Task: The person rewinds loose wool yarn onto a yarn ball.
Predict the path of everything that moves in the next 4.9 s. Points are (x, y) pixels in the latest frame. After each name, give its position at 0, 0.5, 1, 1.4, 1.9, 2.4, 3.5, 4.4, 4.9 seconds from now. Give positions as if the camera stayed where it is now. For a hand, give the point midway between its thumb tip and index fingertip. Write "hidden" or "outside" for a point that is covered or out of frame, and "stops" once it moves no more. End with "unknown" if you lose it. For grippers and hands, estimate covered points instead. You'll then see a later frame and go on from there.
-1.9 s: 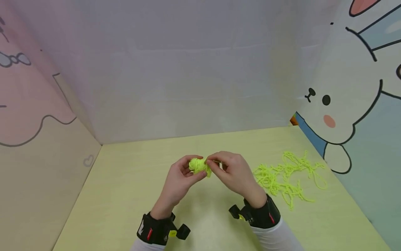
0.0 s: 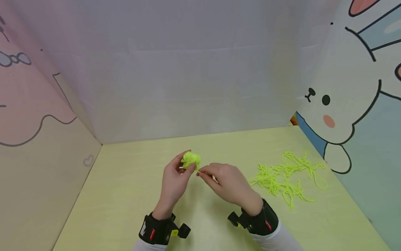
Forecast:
neon yellow yarn ball: (191, 161) (200, 168) (195, 166) (191, 161) (187, 154) (190, 157) (202, 173) (202, 169) (196, 162)
left hand: (193, 158) (201, 166) (197, 164) (189, 159) (185, 154) (189, 157) (199, 166) (200, 168) (195, 164)
right hand: (198, 176) (206, 162) (204, 163) (200, 165) (197, 180) (196, 185) (207, 165) (208, 161) (205, 162)

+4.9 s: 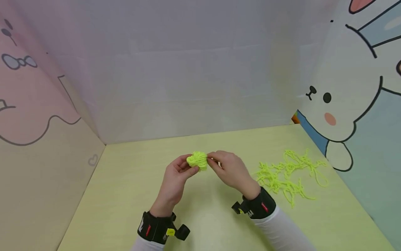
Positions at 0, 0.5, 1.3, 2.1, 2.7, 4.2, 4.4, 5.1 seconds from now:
neon yellow yarn ball: (197, 160) (193, 155) (200, 166) (204, 172) (197, 160) (207, 175) (206, 175) (193, 160)
left hand: (196, 162) (192, 157) (198, 169) (203, 176) (196, 161) (205, 179) (205, 178) (192, 162)
right hand: (206, 160) (199, 172) (204, 175) (207, 162) (203, 175) (206, 167) (206, 165) (201, 175)

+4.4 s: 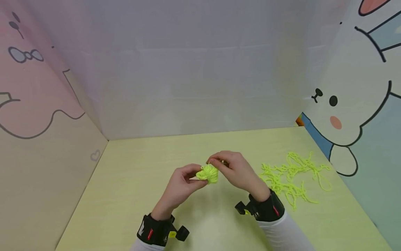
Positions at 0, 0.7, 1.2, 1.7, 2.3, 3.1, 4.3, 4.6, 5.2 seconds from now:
neon yellow yarn ball: (208, 174) (196, 158) (198, 158) (199, 161) (205, 171) (205, 172) (199, 159) (203, 161) (210, 175)
left hand: (207, 176) (194, 160) (195, 161) (197, 164) (201, 174) (201, 174) (196, 164) (199, 166) (204, 177)
right hand: (209, 163) (203, 173) (197, 183) (203, 173) (205, 165) (206, 164) (204, 183) (204, 181) (210, 167)

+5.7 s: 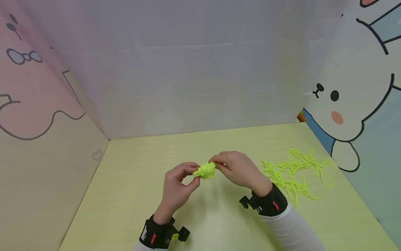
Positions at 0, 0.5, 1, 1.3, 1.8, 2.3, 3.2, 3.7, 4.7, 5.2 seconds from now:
neon yellow yarn ball: (206, 171) (195, 160) (195, 157) (199, 161) (207, 172) (211, 176) (193, 160) (191, 161) (205, 177) (198, 170)
left hand: (198, 175) (189, 166) (190, 162) (194, 167) (203, 175) (204, 180) (189, 164) (186, 165) (198, 175) (191, 169)
right hand: (211, 165) (207, 177) (202, 183) (203, 182) (209, 168) (208, 168) (202, 176) (203, 187) (207, 168) (206, 176)

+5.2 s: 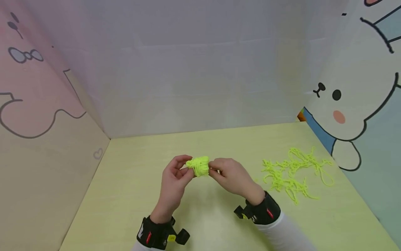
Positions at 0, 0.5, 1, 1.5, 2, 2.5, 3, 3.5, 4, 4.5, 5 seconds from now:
neon yellow yarn ball: (199, 166) (195, 158) (195, 159) (203, 174) (204, 178) (186, 159) (188, 157) (200, 167) (208, 175) (208, 164) (208, 164)
left hand: (193, 164) (187, 159) (188, 161) (197, 171) (196, 174) (178, 160) (180, 158) (193, 165) (199, 171) (201, 163) (208, 164)
right hand: (208, 173) (199, 183) (201, 189) (208, 173) (206, 169) (204, 182) (205, 194) (209, 177) (211, 161) (212, 151) (212, 148)

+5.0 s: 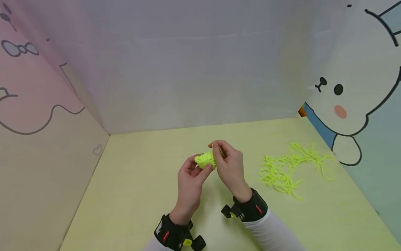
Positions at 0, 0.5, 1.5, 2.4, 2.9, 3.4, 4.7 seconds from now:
neon yellow yarn ball: (207, 161) (200, 160) (201, 158) (207, 173) (208, 174) (200, 163) (203, 162)
left hand: (207, 161) (199, 159) (197, 157) (205, 170) (204, 173) (195, 162) (200, 162)
right hand: (211, 145) (205, 156) (203, 185) (212, 169) (209, 164) (203, 171) (204, 176)

